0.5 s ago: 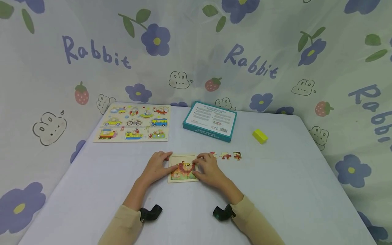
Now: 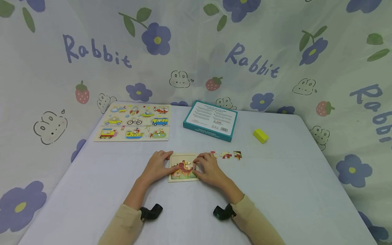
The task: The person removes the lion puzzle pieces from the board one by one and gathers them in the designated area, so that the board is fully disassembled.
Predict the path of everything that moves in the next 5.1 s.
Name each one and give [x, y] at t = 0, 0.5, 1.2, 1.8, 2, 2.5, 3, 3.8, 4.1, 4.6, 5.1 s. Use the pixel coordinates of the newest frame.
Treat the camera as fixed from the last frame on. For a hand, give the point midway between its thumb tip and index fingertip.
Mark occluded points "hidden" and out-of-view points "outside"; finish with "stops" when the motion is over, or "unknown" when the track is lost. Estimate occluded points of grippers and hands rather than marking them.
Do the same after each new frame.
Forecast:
lion puzzle piece with face and mane edge: [190, 165] [190, 165] [192, 165] [194, 163] [199, 161] [210, 159] [224, 160] [239, 160] [241, 162] [240, 164] [240, 164]
right hand: [189, 169] [189, 169] [191, 165] [194, 163] [198, 161] [209, 158] [224, 158] [241, 160] [243, 161] [242, 163] [241, 164]

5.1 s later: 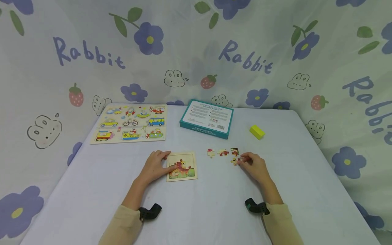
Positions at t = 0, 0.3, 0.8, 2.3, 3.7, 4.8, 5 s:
right hand: [238, 160] [237, 163] [237, 163] [237, 161] [200, 162] [182, 162] [181, 161]

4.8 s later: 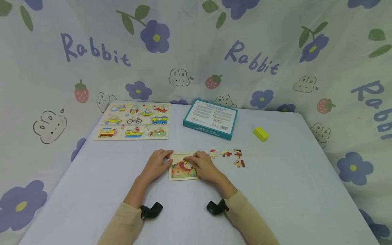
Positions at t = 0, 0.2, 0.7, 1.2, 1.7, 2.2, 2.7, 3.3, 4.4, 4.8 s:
lion puzzle piece with red-brown mane: [184, 165] [184, 165] [184, 165] [184, 165] [184, 164] [187, 164] [187, 164] [187, 163] [189, 163] [197, 160]
right hand: [184, 162] [184, 161] [183, 163] [183, 163] [184, 162] [185, 161] [186, 162] [186, 161] [187, 159] [196, 156]

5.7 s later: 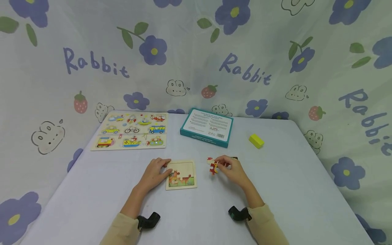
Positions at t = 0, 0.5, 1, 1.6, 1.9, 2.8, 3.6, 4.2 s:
lion puzzle piece with red-brown mane: [214, 168] [223, 169] stops
right hand: [213, 164] [222, 165] [223, 166] [225, 164] [229, 161] [228, 161] [236, 154] [235, 151]

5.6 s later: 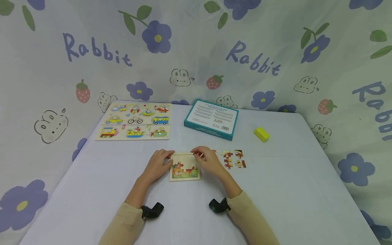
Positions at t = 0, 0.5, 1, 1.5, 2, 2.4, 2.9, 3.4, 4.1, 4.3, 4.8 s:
lion puzzle piece with green patch: [176, 166] [176, 166] [176, 166] [177, 167] [177, 166] [179, 163] [180, 162] [183, 156] [200, 148] [206, 149] [221, 150]
right hand: [189, 155] [179, 164] [175, 168] [175, 168] [177, 166] [177, 162] [178, 162] [181, 156] [200, 149] [206, 149] [221, 150]

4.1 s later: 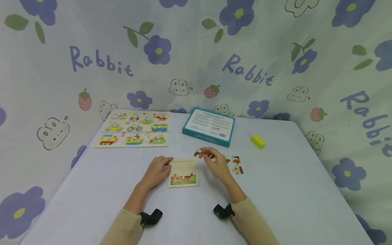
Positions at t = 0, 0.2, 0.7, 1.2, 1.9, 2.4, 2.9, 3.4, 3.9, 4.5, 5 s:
lion puzzle piece with green patch: [198, 153] [204, 154] [219, 156] [220, 159] [216, 166] stops
right hand: [198, 154] [204, 154] [218, 155] [220, 158] [214, 164] [212, 166] [212, 166] [212, 167] [211, 168] [207, 170] [199, 174]

